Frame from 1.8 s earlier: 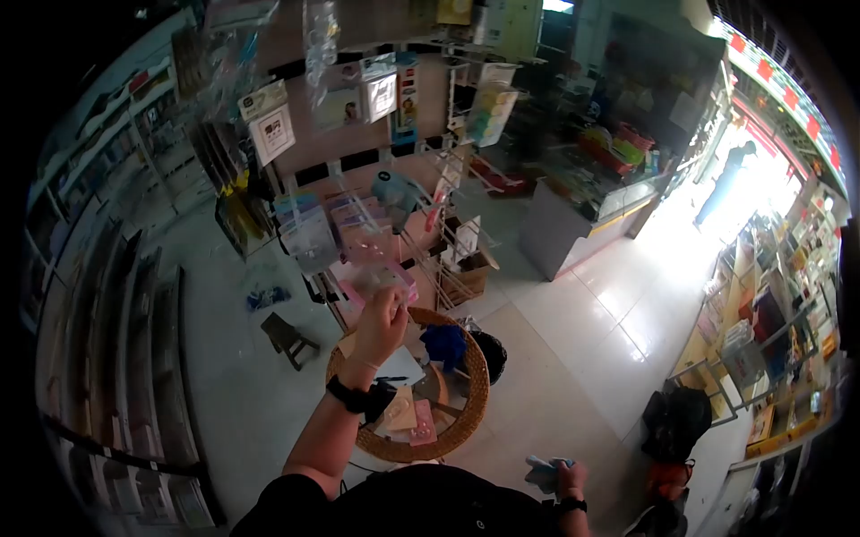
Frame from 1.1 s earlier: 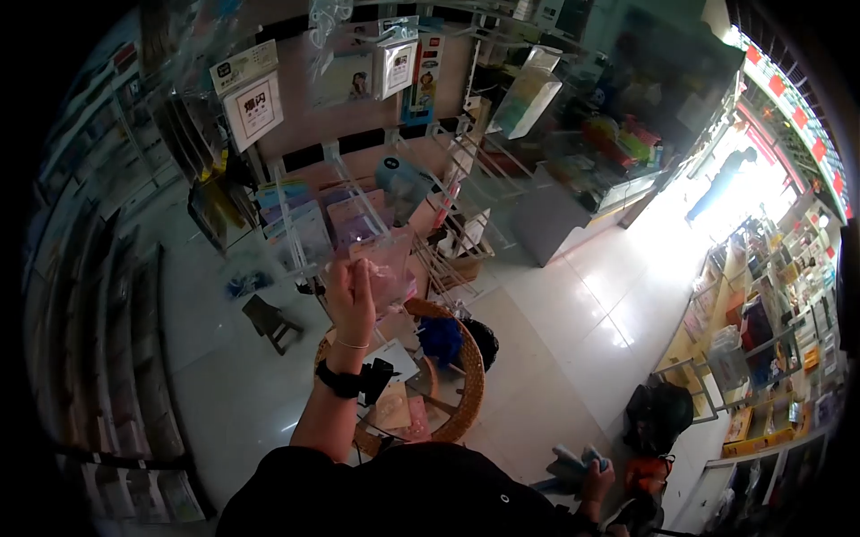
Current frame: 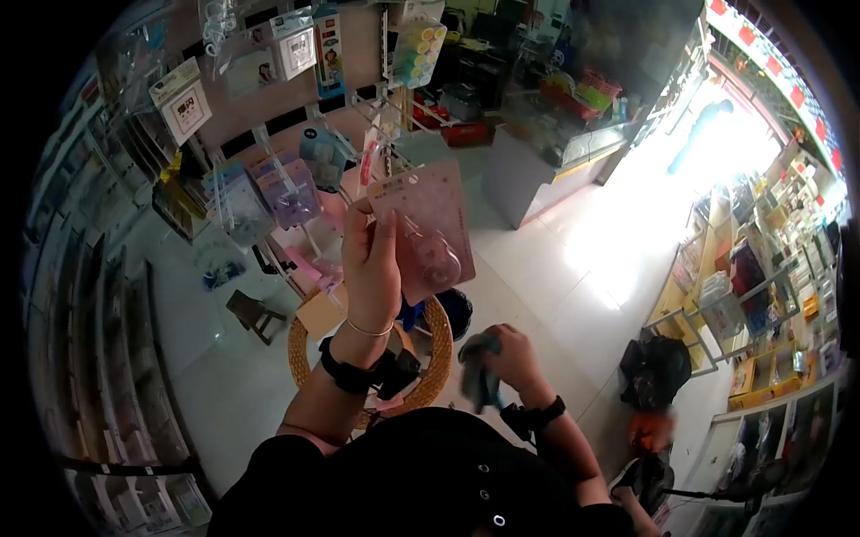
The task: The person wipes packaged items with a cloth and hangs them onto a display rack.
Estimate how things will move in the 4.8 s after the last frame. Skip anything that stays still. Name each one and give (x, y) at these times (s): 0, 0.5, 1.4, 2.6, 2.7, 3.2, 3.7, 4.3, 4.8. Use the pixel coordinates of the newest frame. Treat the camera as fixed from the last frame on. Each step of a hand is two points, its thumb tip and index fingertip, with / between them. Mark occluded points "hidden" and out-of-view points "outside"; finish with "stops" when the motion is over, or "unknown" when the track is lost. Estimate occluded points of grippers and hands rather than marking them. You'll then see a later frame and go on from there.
blue and grey striped cloth: (480, 371) (444, 256) (498, 383) (515, 383) (519, 386) (531, 409) (531, 425) (527, 424) (522, 422)
pale pink blister pack: (423, 231) (376, 237) (312, 248) (310, 218) (296, 208) stops
left hand: (383, 214)/(388, 201) (434, 257)/(443, 243) (273, 218)/(279, 215) (270, 200)/(259, 196) (280, 212)/(264, 202) (377, 370)/(372, 359) (379, 389)/(355, 373) (372, 380)/(352, 374) (364, 376)/(356, 374)
right hand: (483, 352)/(484, 335) (448, 301)/(452, 265) (507, 373)/(507, 359) (529, 376)/(533, 364) (532, 379)/(536, 368) (539, 405)/(544, 395) (542, 422)/(547, 415) (539, 425)/(544, 414) (539, 420)/(541, 410)

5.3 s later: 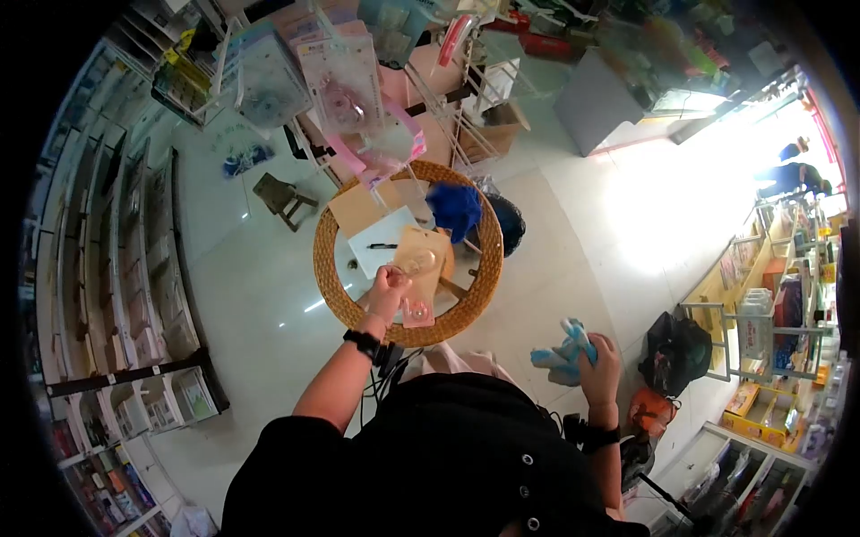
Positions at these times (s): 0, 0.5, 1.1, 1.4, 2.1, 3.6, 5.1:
blue and grey striped cloth: (564, 354) (508, 265) (552, 314) (715, 302) (519, 304) (619, 350) (747, 455)
tan yellow blister pack: (419, 263) (483, 313) (493, 304) (517, 298) (500, 226) (574, 259) (358, 104)
left hand: (406, 278)/(396, 272) (485, 357)/(495, 308) (484, 345)/(496, 282) (513, 335)/(526, 286) (500, 255)/(511, 219) (557, 205)/(586, 212) (310, 66)/(321, 72)
right hand: (585, 352)/(589, 336) (524, 314)/(529, 281) (571, 303)/(564, 286) (738, 310)/(755, 291) (513, 345)/(523, 312) (615, 366)/(626, 341) (778, 476)/(773, 508)

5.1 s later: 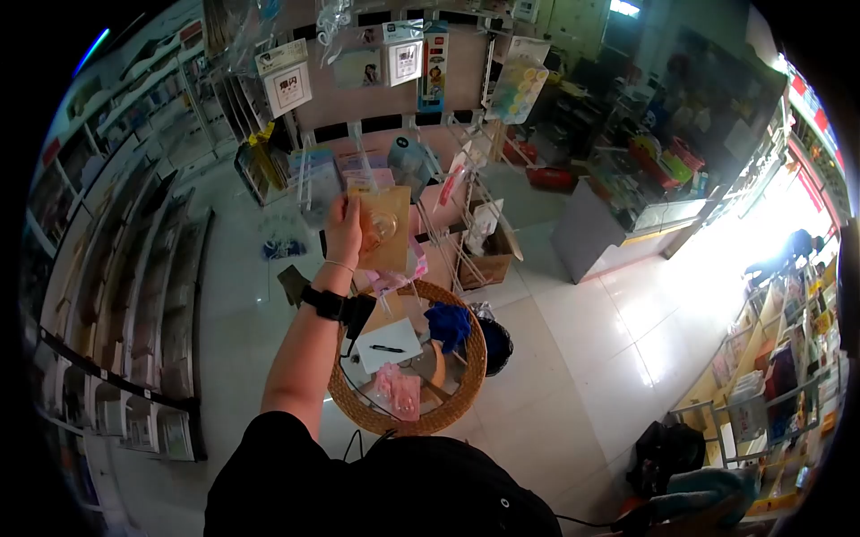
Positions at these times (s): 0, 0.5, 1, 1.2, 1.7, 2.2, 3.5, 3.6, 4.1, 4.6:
blue and grey striped cloth: (705, 494) (698, 488) (699, 498) (693, 490) (619, 452) (597, 461) (585, 382) (580, 342) (511, 384) (574, 395)
tan yellow blister pack: (380, 228) (372, 218) (372, 210) stops
salmon pink blister pack: (406, 396) (406, 396) (406, 396) (406, 396) (406, 396) (413, 396) (534, 352) (531, 374) (510, 338) (498, 355)
left hand: (354, 195)/(359, 200) (350, 195)/(350, 199) (367, 292)/(359, 275) (381, 366)/(385, 355) (408, 410)/(386, 408) (414, 406)/(403, 410) (508, 390)/(520, 343) (517, 406)/(532, 356) (490, 337)/(514, 340) (487, 350)/(505, 355)
right hand: (746, 498)/(759, 533) (733, 499)/(754, 528) (724, 519)/outside unknown

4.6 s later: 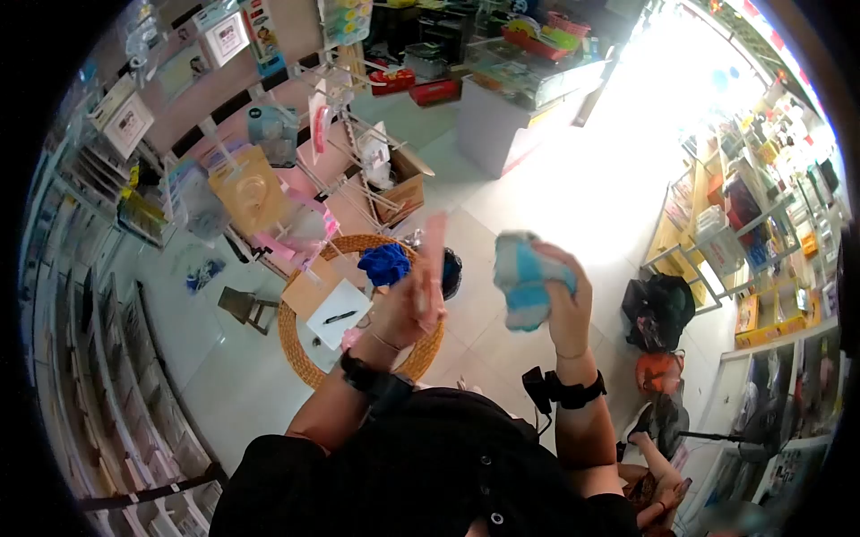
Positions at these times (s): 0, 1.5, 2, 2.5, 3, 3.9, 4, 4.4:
blue and grey striped cloth: (528, 279) (457, 327) (454, 326) (456, 327) (465, 329) (490, 342) (493, 338) (443, 296)
salmon pink blister pack: (431, 271) (248, 196) (238, 194) (241, 183) stops
bright pink shaped blister pack: (352, 340) (352, 340) (352, 340) (352, 340) (352, 340) (369, 354) (371, 343) (471, 270)
left hand: (418, 271)/(440, 268) (231, 205)/(236, 215) (243, 207)/(234, 207) (276, 197)/(268, 186) (307, 290)/(307, 291) (377, 365)/(369, 361) (376, 352)/(372, 354) (432, 290)/(461, 285)
right hand: (542, 280)/(539, 252) (482, 317)/(466, 298) (478, 315)/(463, 297) (480, 316)/(465, 299) (488, 320)/(475, 303) (514, 337)/(506, 323) (516, 335)/(509, 319) (446, 329)/(440, 295)

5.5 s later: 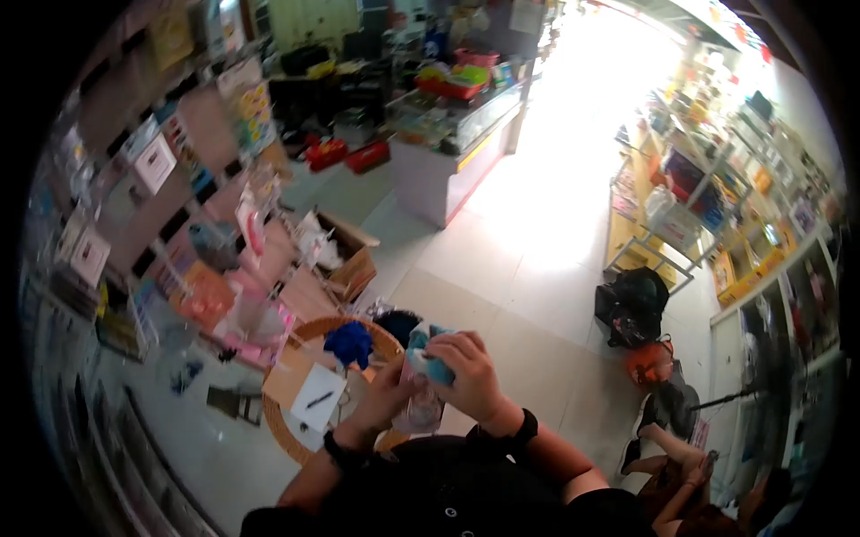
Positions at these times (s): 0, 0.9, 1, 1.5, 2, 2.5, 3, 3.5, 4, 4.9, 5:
blue and grey striped cloth: (430, 354) (372, 402) (406, 403) (434, 394) (442, 389) (443, 389) (452, 393) (460, 398) (477, 403) stops
bright pink shaped blister pack: (419, 403) (306, 354) (271, 345) (214, 327) (215, 319) (216, 317) (200, 307) stops
blue blister pack: (215, 244) (215, 244) (215, 244) (215, 244) (215, 244) (215, 244) (215, 244) (218, 230) (213, 236) (228, 244) (234, 248)
left hand: (422, 382)/(422, 351) (300, 349)/(297, 333) (264, 340)/(259, 327) (205, 319)/(198, 308) (210, 312)/(202, 303) (207, 311)/(200, 305) (230, 322)/(214, 315) (226, 239)/(205, 236) (216, 228)/(201, 233) (214, 238)/(211, 241) (212, 238)/(210, 246)
right hand: (431, 372)/(431, 349) (389, 381)/(379, 364) (402, 383)/(393, 369) (444, 378)/(441, 367) (456, 375)/(451, 364) (457, 376)/(454, 365) unknown

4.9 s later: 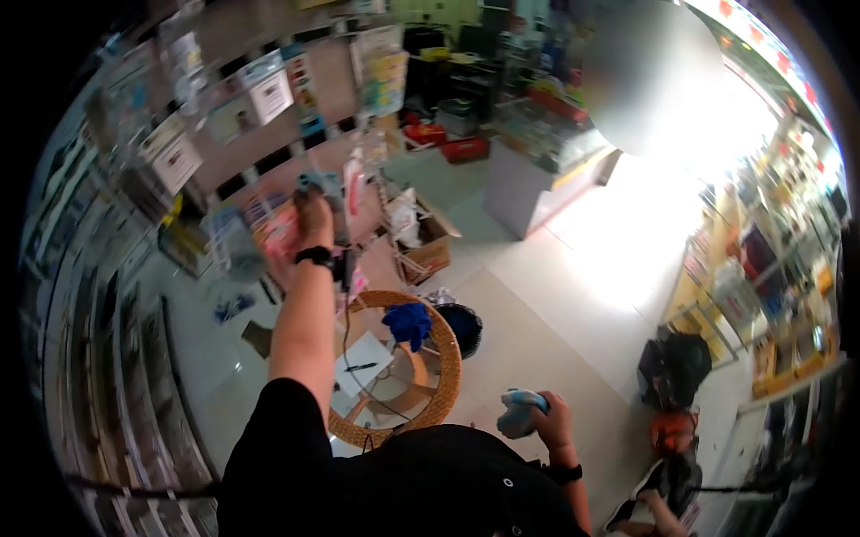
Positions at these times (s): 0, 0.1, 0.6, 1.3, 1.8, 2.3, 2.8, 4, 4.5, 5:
blue and grey striped cloth: (521, 413) (520, 413) (513, 413) (516, 418) (513, 417) (524, 364) (473, 350) (489, 337) (455, 358) (490, 367)
blue blister pack: (322, 195) (329, 200) (352, 197) (355, 203) (369, 225) (461, 329) (458, 378) (532, 359) (527, 362) (543, 363)
left hand: (312, 184)/(306, 187) (311, 184)/(304, 191) (325, 198)/(323, 194) (331, 210)/(331, 199) (349, 228)/(347, 213) (442, 319)/(448, 301) (451, 351)/(460, 329) (453, 327)/(470, 314) (470, 352)/(472, 320) (486, 329)/(505, 327)
right hand: (534, 406)/(535, 396) (533, 405)/(534, 396) (526, 405)/(529, 395) (530, 410)/(532, 400) (530, 409)/(531, 399) (541, 375)/(542, 347) (486, 351)/(488, 326) (467, 323)/(478, 302) (474, 342)/(469, 324) (500, 363)/(506, 345)

